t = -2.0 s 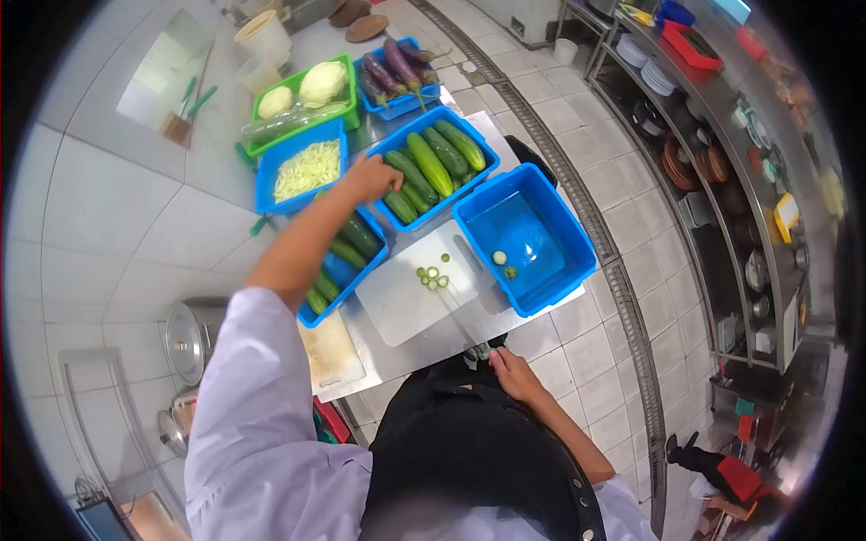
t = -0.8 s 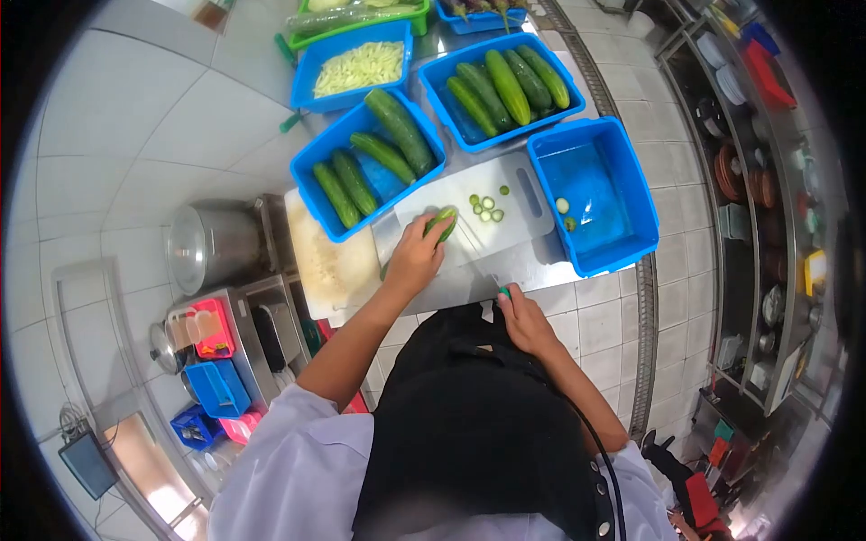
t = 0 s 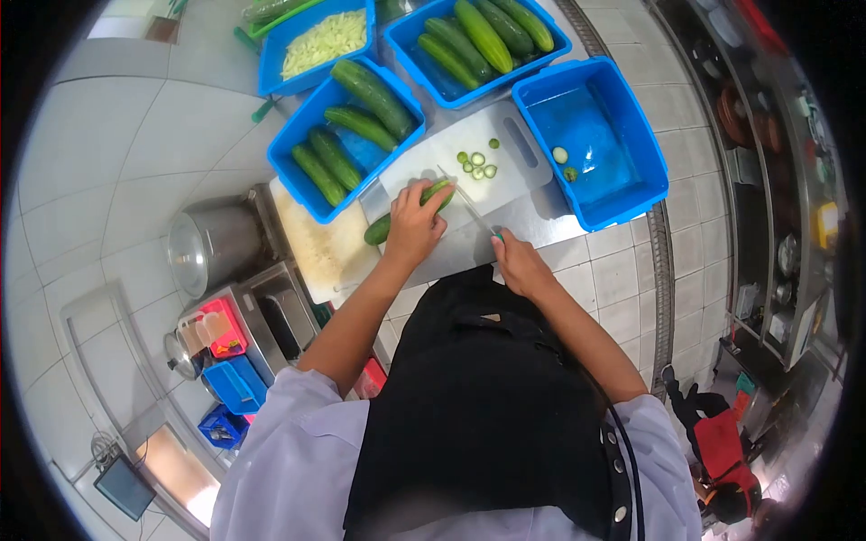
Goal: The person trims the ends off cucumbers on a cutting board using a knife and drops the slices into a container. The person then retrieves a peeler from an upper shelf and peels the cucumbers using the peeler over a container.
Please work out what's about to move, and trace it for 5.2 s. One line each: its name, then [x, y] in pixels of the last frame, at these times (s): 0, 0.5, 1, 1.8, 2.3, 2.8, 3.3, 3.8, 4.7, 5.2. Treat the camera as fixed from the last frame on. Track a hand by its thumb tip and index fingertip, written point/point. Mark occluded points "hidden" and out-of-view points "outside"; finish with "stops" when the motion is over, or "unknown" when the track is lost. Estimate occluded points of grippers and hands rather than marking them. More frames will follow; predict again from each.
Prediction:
green-handled knife: [478, 218] [492, 217] [480, 221] [481, 228] [465, 206] [473, 217] [493, 220] [484, 219] [491, 231] [505, 228]
green cucumber: [409, 215] [426, 208] [405, 213] [402, 212] [401, 211] [394, 212] [303, 190] [314, 158] [352, 141] [345, 130]
left hand: [435, 218]/[450, 188] [408, 202]/[389, 190] [437, 208]/[441, 183] unknown
right hand: [495, 242]/[503, 246] [507, 250]/[510, 253] [498, 252]/[505, 254] [500, 258]/[507, 263] [484, 233]/[491, 240] [493, 244]/[500, 248] [516, 256]/[517, 273] [505, 250]/[508, 263] [512, 260]/[514, 269] [525, 259]/[522, 264]

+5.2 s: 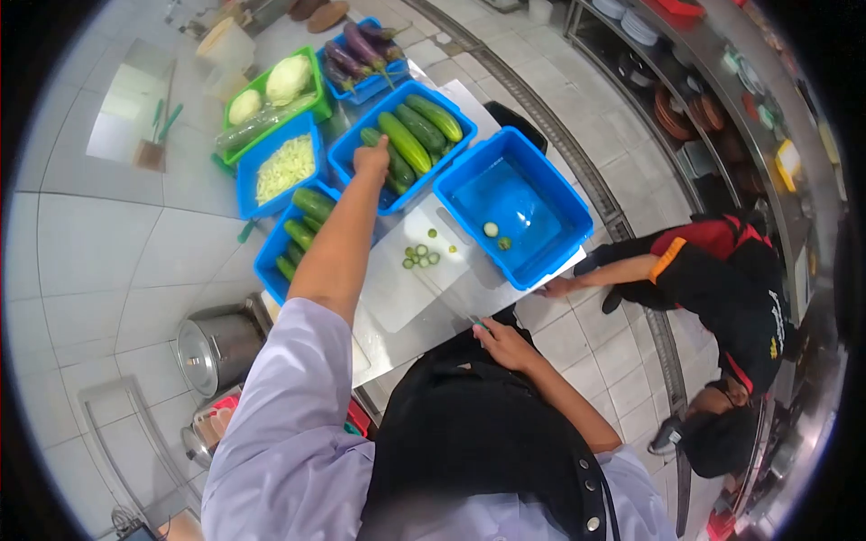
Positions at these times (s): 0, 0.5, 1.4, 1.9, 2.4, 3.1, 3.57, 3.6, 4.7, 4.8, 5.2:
green-handled knife: [456, 306] [458, 305] [430, 319] [429, 306] [430, 311] [430, 316] [431, 317] [431, 317] [435, 303] [433, 305] [429, 318]
dark green cucumber: [390, 158] [376, 276] [371, 310] [372, 308] [374, 314] [377, 300] [381, 304] [381, 303] [327, 308] [297, 293] [302, 278]
left hand: [385, 133]/[382, 150] [382, 291]/[367, 268] [388, 310]/[391, 286] [390, 311]/[394, 285] [370, 297]/[352, 277] [391, 296]/[390, 282] [396, 298]/[393, 285] [396, 298]/[393, 285] [327, 297]/[301, 279] [289, 271]/[259, 263] [310, 264]/[293, 249]
right hand: [477, 328]/[480, 333] [481, 335]/[480, 340] [449, 335]/[460, 339] [446, 320]/[458, 330] [449, 330]/[458, 336] [450, 339]/[458, 347] [448, 337]/[457, 342] [448, 338]/[457, 342] [453, 319]/[456, 338] [455, 324]/[460, 343] [453, 339]/[462, 351]

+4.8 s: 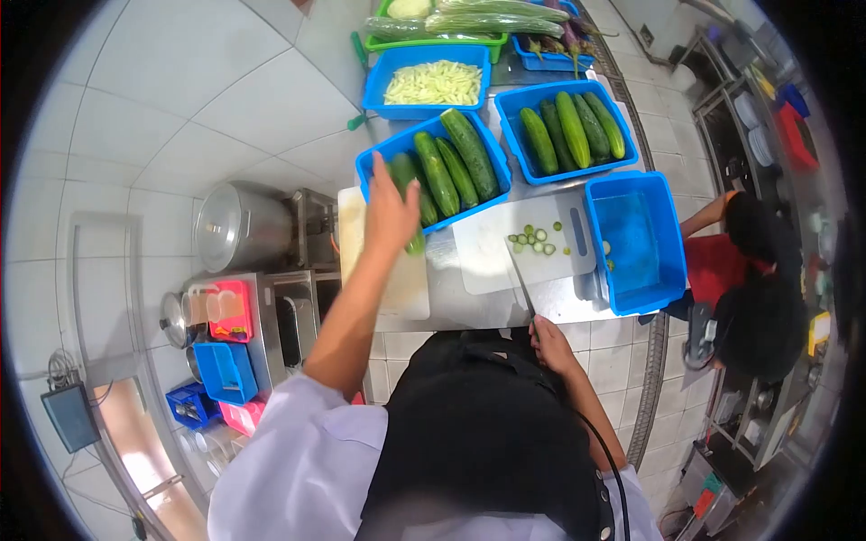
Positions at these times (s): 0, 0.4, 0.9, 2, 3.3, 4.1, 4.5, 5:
green-handled knife: [524, 288] [518, 299] [527, 310] [518, 299] [528, 280] [525, 302] [532, 302] [517, 290]
dark green cucumber: [409, 210] [410, 196] hidden [397, 196] stops
light green cucumber: [572, 130] [572, 130] [570, 130] [464, 267] [459, 279] [475, 271] stops
left hand: [415, 182]/[383, 156] [427, 187]/[416, 163] [577, 119]/[562, 129] [489, 269]/[500, 253] [466, 258]/[458, 226] [496, 276]/[505, 258] [494, 273]/[505, 256] [487, 269]/[491, 241]
right hand: [537, 316]/[530, 336] [533, 330]/[530, 344] [540, 337]/[534, 350] [531, 331]/[527, 332] [535, 308]/[534, 315] [537, 332]/[535, 336] [547, 326]/[545, 334] [530, 320]/[531, 326]

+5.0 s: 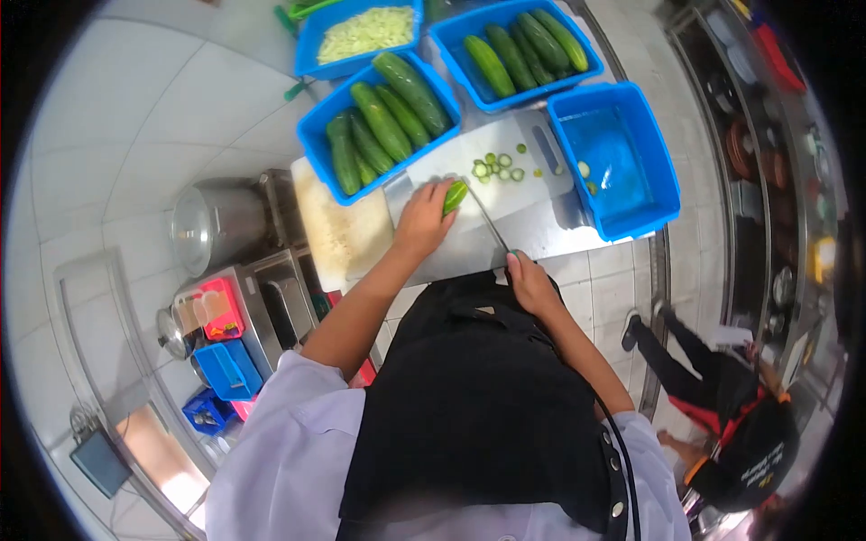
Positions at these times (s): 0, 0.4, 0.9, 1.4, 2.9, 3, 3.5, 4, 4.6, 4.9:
green-handled knife: [492, 227] [507, 233] [518, 232] [530, 234] [499, 239] [498, 237] [487, 226] [500, 225] [498, 235] [487, 225]
light green cucumber: [438, 210] [348, 139] [363, 133] stops
green cucumber with pale tip: [489, 66] [489, 66] [489, 66] [489, 64] [428, 209] [428, 209] [430, 189] [436, 210] stops
left hand: [454, 210]/[451, 179] [355, 114]/[318, 93] [444, 80]/[431, 61] [496, 58]/[454, 40] [448, 219]/[463, 190] [448, 218]/[464, 190] [440, 195]/[435, 168] [465, 237]/[478, 213] [458, 208]/[461, 190] [459, 209]/[464, 191]
right hand: [510, 257]/[515, 264] [527, 264]/[526, 279] [536, 270]/[535, 279] [549, 271]/[545, 282] [519, 268]/[520, 273] [519, 266]/[520, 271] [507, 254]/[510, 259] [521, 262]/[520, 272] [519, 265]/[521, 272] [506, 252]/[509, 260]

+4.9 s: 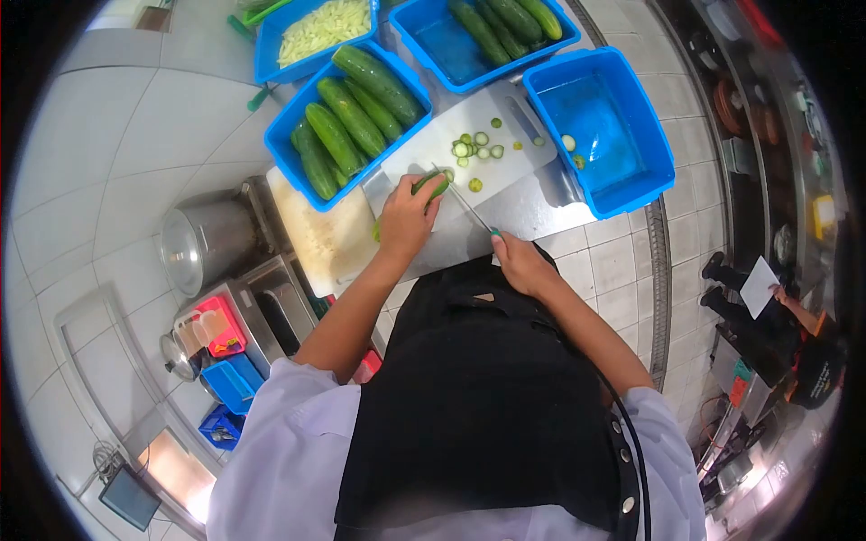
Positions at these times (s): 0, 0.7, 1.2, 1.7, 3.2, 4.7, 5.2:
green-handled knife: [472, 211] [475, 211] [483, 215] [526, 218] [476, 224] [478, 215] [479, 217]
green cucumber with pale tip: [413, 204] [310, 167] [311, 141] stops
slim dark green cucumber: [479, 32] [479, 32] [479, 32] [456, 38] [404, 210] [414, 209] [416, 211]
left hand: [440, 199]/[443, 180] [301, 121]/[277, 117] [397, 70]/[368, 39] [467, 17]/[448, 24] [427, 206]/[434, 182] [436, 207]/[442, 184] [437, 207]/[444, 184]
right hand: [495, 238]/[499, 244] [501, 237]/[500, 261] [514, 249]/[510, 268] [539, 251]/[537, 255] [498, 254]/[502, 254] [502, 243]/[506, 248] [502, 244]/[507, 252]

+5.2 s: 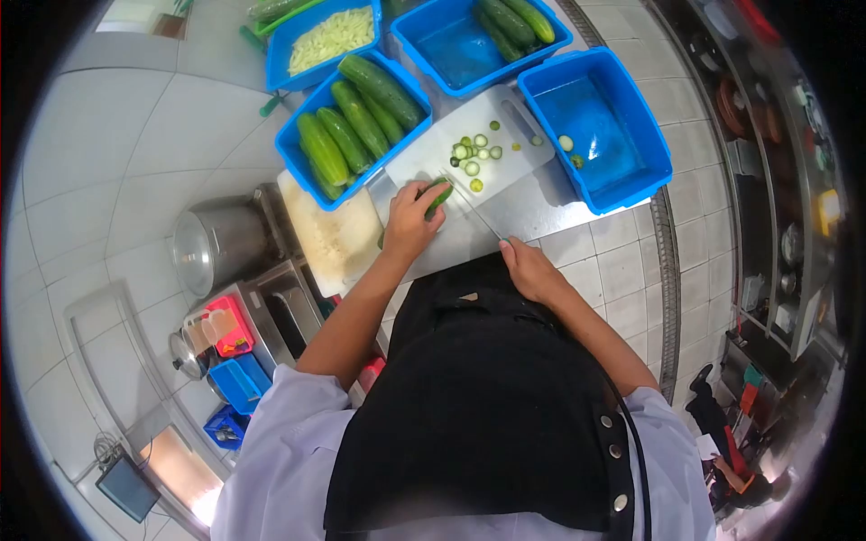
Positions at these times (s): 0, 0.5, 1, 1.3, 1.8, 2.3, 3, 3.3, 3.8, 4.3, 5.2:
green-handled knife: [480, 218] [473, 206] [479, 218] [495, 225] [504, 242] [486, 210] [480, 220] [473, 211] [483, 202] [477, 220] [481, 228]
slim dark green cucumber: [418, 212] [418, 208] [343, 111] [352, 109] [369, 105] stops
thick dark green cucumber: [507, 22] [507, 22] [507, 22] [507, 22] [485, 11] [416, 199] [419, 200] [418, 200] [434, 203] [429, 201] [427, 212]
left hand: [439, 208]/[445, 186] [436, 211]/[433, 183] [361, 100]/[337, 86] [461, 40]/[454, 32] [489, 8]/[488, 18] [418, 218]/[406, 185] [433, 207]/[444, 175] [433, 206]/[447, 176] [423, 196]/[385, 178] [437, 207]/[440, 182] [434, 220]/[440, 189]
right hand: [502, 244]/[508, 252] [496, 231]/[502, 245] [503, 246]/[505, 265] [513, 257]/[509, 274] [531, 272]/[525, 288] [510, 242]/[508, 257] [500, 246]/[503, 253] [490, 237]/[495, 247] [497, 226]/[499, 239] [497, 246]/[501, 249] [503, 253]/[509, 260]

